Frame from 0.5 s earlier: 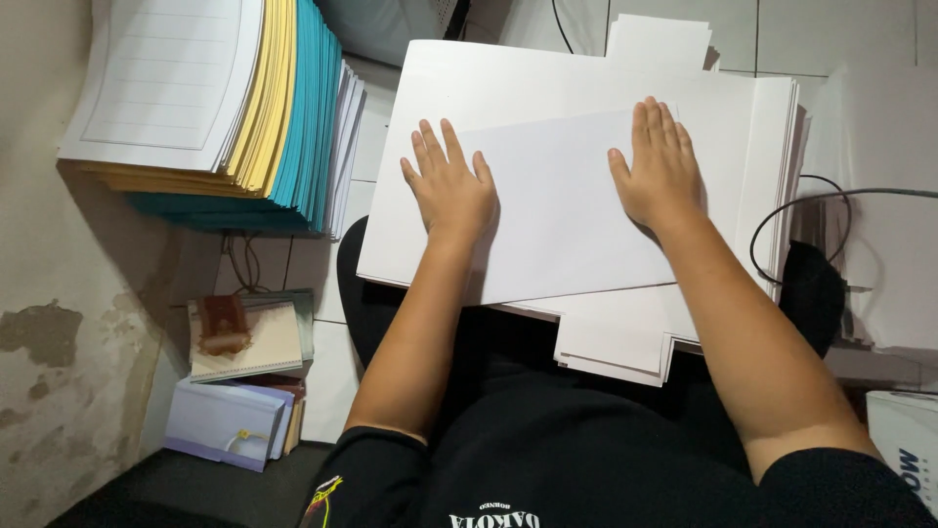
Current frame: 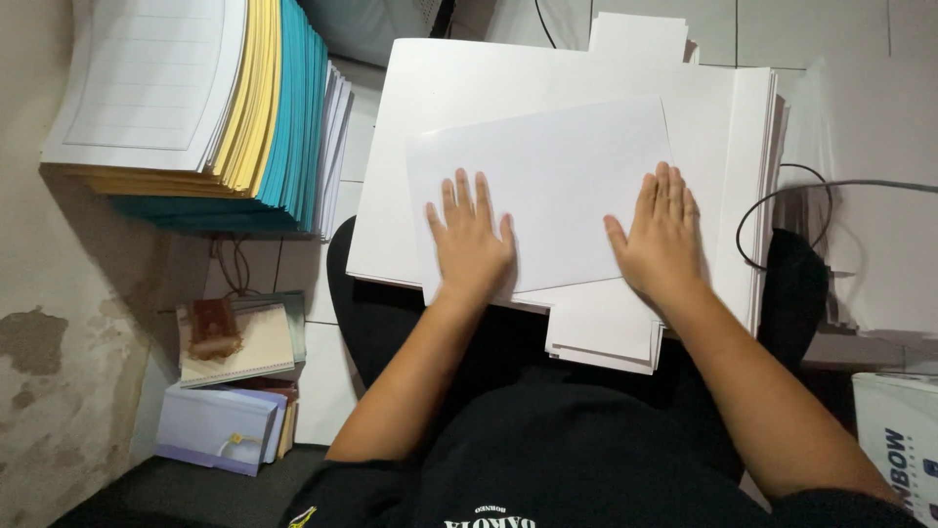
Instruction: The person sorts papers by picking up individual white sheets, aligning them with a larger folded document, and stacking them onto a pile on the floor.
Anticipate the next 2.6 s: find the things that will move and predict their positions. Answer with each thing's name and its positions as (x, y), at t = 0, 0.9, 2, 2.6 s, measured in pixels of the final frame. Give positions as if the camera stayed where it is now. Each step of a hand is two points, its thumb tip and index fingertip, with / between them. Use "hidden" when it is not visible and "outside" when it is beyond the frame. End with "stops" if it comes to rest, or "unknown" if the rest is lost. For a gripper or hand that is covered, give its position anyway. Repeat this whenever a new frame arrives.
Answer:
left hand: (506, 216)/(473, 178) (438, 165)/(403, 136) (463, 150)/(447, 112) (455, 167)/(444, 128)
right hand: (607, 217)/(653, 180) (621, 144)/(646, 102) (588, 131)/(618, 86) (614, 160)/(641, 120)

